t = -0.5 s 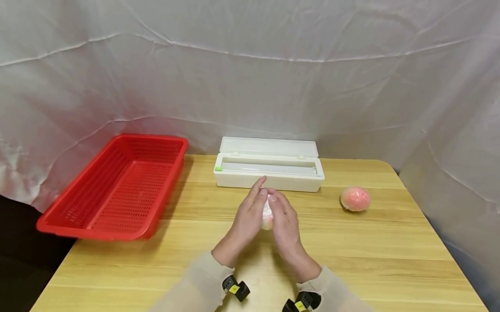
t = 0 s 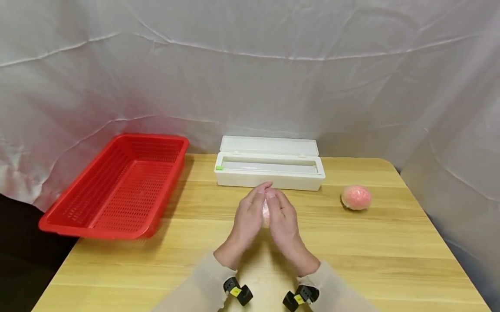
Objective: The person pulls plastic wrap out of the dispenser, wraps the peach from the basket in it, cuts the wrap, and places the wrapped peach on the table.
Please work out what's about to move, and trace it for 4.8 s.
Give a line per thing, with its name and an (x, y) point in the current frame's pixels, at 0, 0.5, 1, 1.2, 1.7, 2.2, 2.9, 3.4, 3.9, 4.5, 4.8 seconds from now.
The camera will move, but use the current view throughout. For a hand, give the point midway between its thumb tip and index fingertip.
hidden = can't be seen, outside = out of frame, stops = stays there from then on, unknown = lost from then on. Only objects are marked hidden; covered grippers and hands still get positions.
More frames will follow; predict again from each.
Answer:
plastic-wrapped pink peach: (266, 211) (262, 203) (256, 203) (259, 203) (261, 206) (262, 205) (261, 201) (254, 214) (254, 214) (265, 206) (265, 212)
left hand: (269, 184) (259, 183) (256, 186) (255, 187) (257, 191) (256, 189) (256, 189) (257, 195) (253, 197) (264, 203) (265, 210)
right hand: (269, 191) (259, 202) (259, 204) (259, 204) (258, 202) (267, 193) (261, 204) (259, 211) (257, 211) (268, 205) (265, 213)

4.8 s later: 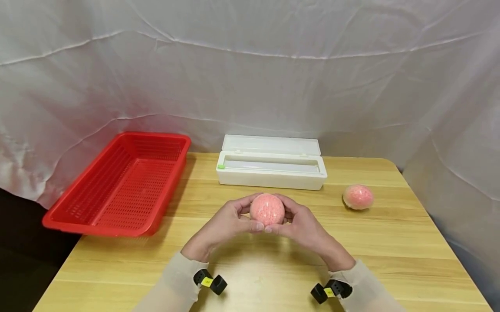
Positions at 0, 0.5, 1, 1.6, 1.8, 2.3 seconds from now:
plastic-wrapped pink peach: (267, 211) (268, 211) (268, 211) (266, 211) (267, 209) (288, 210)
right hand: (267, 212) (268, 212) (268, 211) (267, 213) (268, 211) (286, 209)

